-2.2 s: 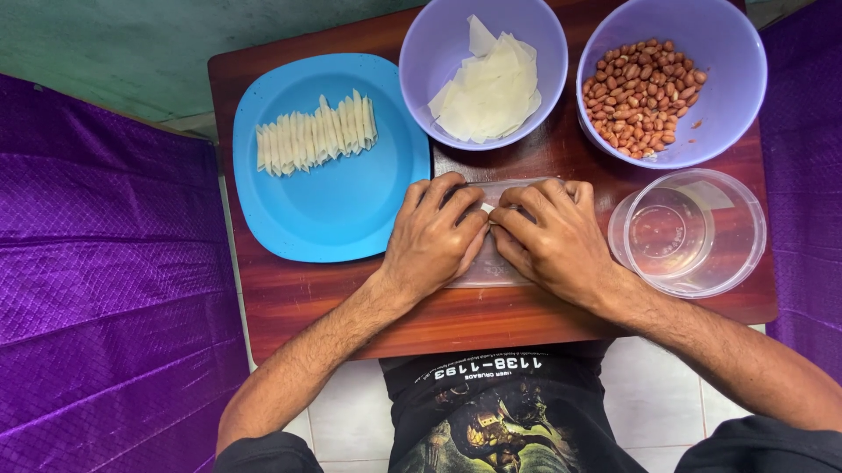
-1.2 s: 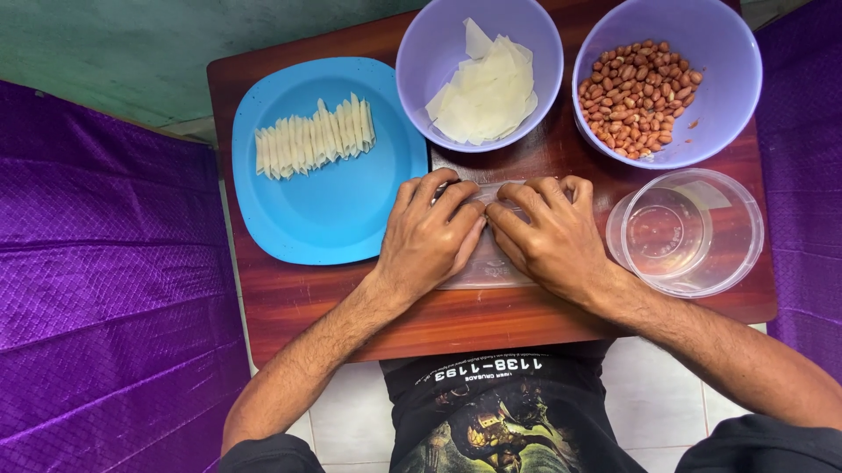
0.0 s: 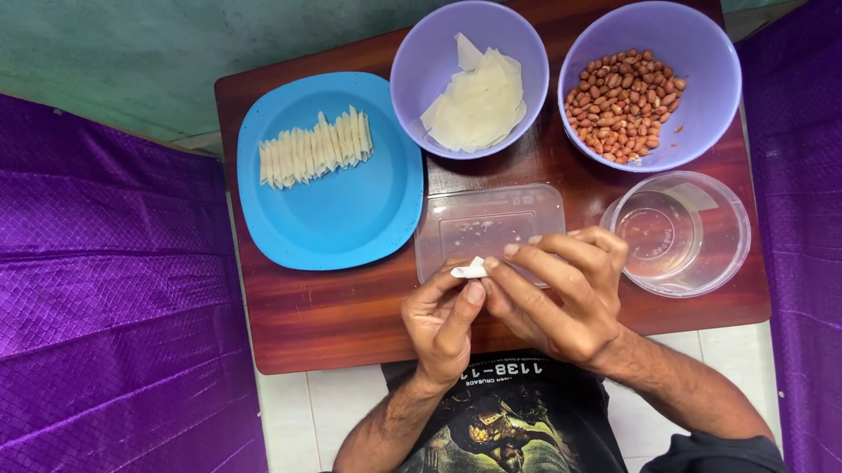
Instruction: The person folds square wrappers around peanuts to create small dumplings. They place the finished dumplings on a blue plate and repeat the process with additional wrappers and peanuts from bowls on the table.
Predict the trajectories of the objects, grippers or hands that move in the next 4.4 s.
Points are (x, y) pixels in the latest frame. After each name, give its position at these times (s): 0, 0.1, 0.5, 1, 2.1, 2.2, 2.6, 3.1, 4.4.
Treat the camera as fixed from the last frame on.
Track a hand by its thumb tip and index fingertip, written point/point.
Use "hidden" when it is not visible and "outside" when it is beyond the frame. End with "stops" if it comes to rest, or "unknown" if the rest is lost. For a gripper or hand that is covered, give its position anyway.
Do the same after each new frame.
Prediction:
rolled white wrapper dumpling: (470, 269) (472, 272) (479, 276) (483, 269) (508, 280) stops
left hand: (479, 288)/(482, 272) (484, 290)/(486, 270) (496, 287)/(495, 266) (480, 280)/(482, 262) (504, 291)/(511, 281) (505, 294)/(512, 276) (504, 296)/(508, 278) stops
right hand: (493, 269)/(493, 267) (494, 273)/(494, 274) (504, 281)/(502, 275) (577, 257)/(632, 225) (540, 334)/(572, 317) (521, 328)/(557, 311) (513, 321)/(541, 300) (525, 309)/(539, 276) (496, 319)/(514, 269)

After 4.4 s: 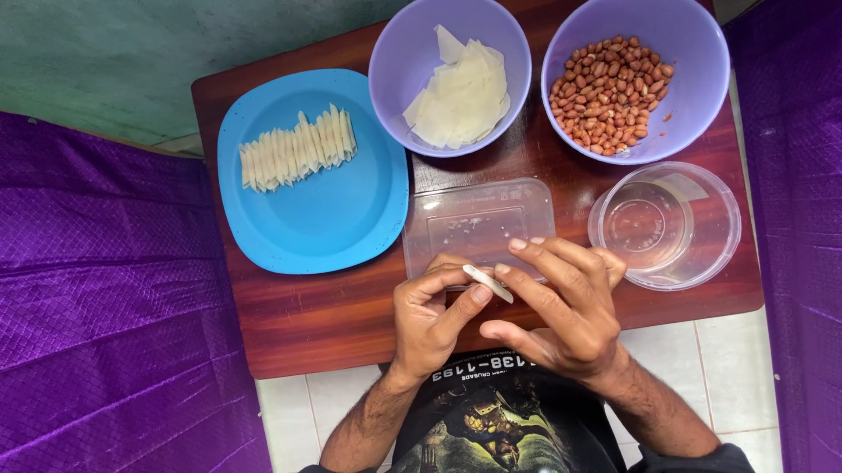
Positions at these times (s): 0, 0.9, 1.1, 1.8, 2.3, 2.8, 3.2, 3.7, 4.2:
rolled white wrapper dumpling: (488, 282) (483, 281) (477, 278) (437, 290) (358, 271) (270, 173) (283, 151) (297, 144) hidden
left hand: (489, 291)/(488, 282) (487, 287)/(485, 276) (478, 283)/(481, 270) (447, 307)/(440, 283) (365, 283)/(354, 269) (276, 191)/(266, 176) (284, 181)/(266, 157) (285, 173)/(272, 158) (278, 167)/(272, 160)
right hand: (477, 322)/(494, 271) (480, 305)/(497, 265) (479, 296)/(500, 249) (452, 292)/(452, 274) (372, 272)/(362, 253) (276, 159)/(263, 162) (291, 118)/(281, 115) (288, 100)/(281, 91) (377, 42)/(373, 36)

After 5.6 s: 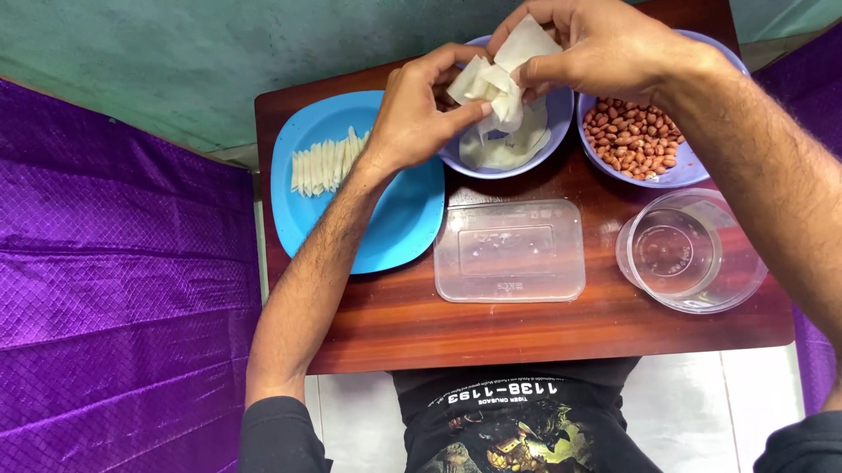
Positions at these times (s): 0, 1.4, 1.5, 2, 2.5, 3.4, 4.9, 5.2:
square white wrapper: (484, 85) (507, 93) (503, 94) (496, 86) (483, 89) (473, 152) (511, 248) (510, 244)
left hand: (482, 113)/(487, 61) (506, 110)/(500, 51) (511, 124)/(496, 41) (486, 100)/(488, 52) (471, 101)/(475, 52) (473, 162)/(485, 62) (511, 302)/(512, 265) (513, 300)/(511, 259)
right hand: (525, 83)/(502, 51) (540, 70)/(513, 32) (535, 69)/(512, 36) (542, 76)/(521, 35) (542, 67)/(524, 35) (504, 163)/(474, 128) (540, 268)/(516, 245) (538, 276)/(519, 256)

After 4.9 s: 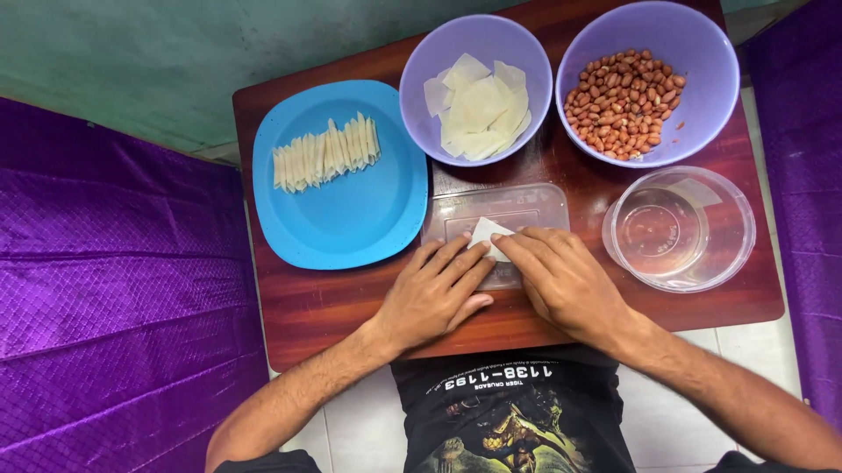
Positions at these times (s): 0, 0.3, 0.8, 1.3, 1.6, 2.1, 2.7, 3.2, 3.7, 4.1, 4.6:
square white wrapper: (491, 239) (490, 235) (491, 227) (486, 233) (483, 236) (480, 244) (475, 250) stops
left hand: (492, 296)/(492, 258) (494, 293)/(491, 251) (494, 282)/(492, 239) (489, 278)/(486, 236) (489, 279)/(485, 240) (487, 285)/(482, 250) (489, 275)/(491, 271) (546, 157)/(545, 156) (588, 135)/(630, 109) (575, 97)/(592, 92) (575, 114)/(568, 118)
right hand: (520, 259)/(494, 238) (519, 267)/(498, 249) (521, 257)/(505, 245) (522, 259)/(536, 262) (529, 256)/(524, 242) (664, 294)/(641, 272) (568, 111)/(560, 106) (560, 117)/(564, 111) (662, 60)/(676, 67) (642, 86)/(660, 90) (659, 121)/(647, 117)

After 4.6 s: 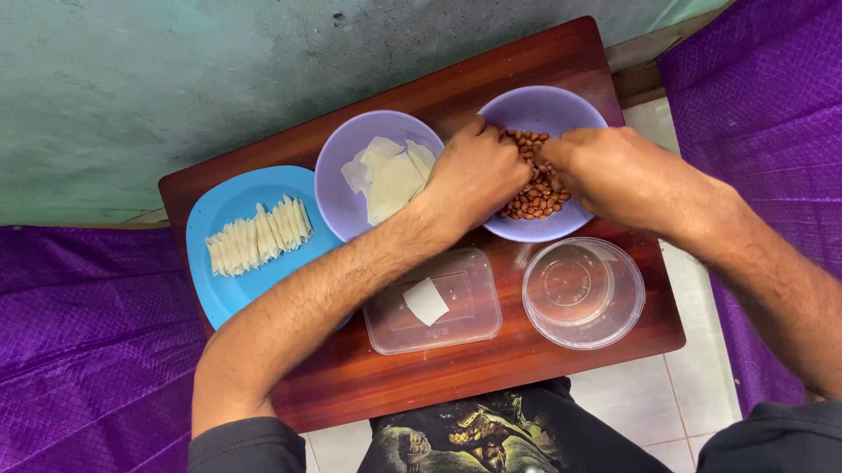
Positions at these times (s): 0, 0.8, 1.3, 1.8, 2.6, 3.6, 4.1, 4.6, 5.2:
left hand: (501, 163)/(495, 167) (511, 147)/(509, 154) (506, 152)/(502, 135) (504, 132)/(501, 130) (494, 150)/(492, 149) (498, 170)/(488, 169) stops
right hand: (575, 178)/(564, 173) (551, 174)/(550, 172) (551, 162)/(552, 158) (562, 172)/(557, 168) (562, 178)/(562, 173) (555, 171)/(547, 162) (562, 168)/(557, 160) (546, 184)/(554, 177) (543, 184)/(551, 182)

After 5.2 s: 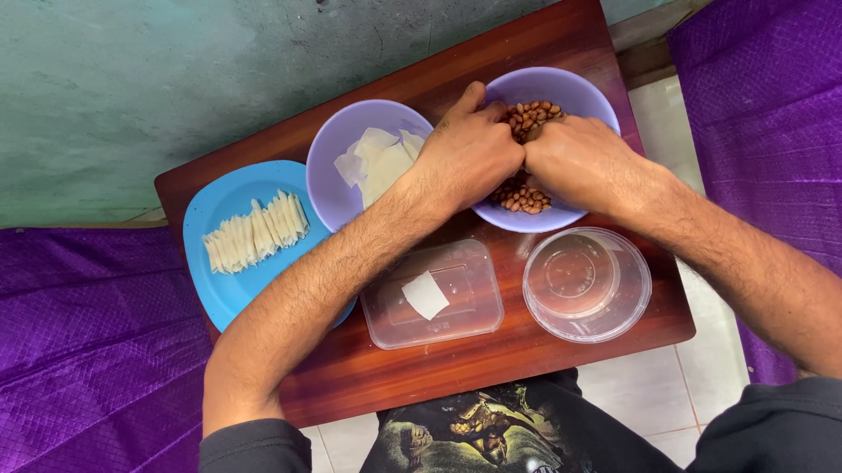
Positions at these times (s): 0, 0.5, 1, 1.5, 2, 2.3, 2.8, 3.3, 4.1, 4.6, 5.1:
square white wrapper: (425, 294) (425, 294) (425, 294) (425, 294) (433, 287) (429, 282) (429, 265) (434, 268) (431, 285) (426, 274) (432, 271)
left hand: (494, 154)/(488, 156) (506, 207)/(538, 129) (504, 141)/(530, 126) (479, 175)/(485, 173) (427, 336)/(433, 326) (426, 328)/(417, 309) (425, 319)/(417, 299) (427, 320)/(420, 304) (418, 318)/(417, 316) stops
right hand: (546, 173)/(553, 171) (560, 114)/(570, 109) (577, 119)/(580, 116) (522, 142)/(529, 143) (531, 317)/(518, 312) (447, 331)/(439, 328) (433, 304)/(425, 304) (435, 303)/(431, 306) (427, 314)/(419, 314) (447, 295)/(430, 294) (439, 302)/(434, 299)

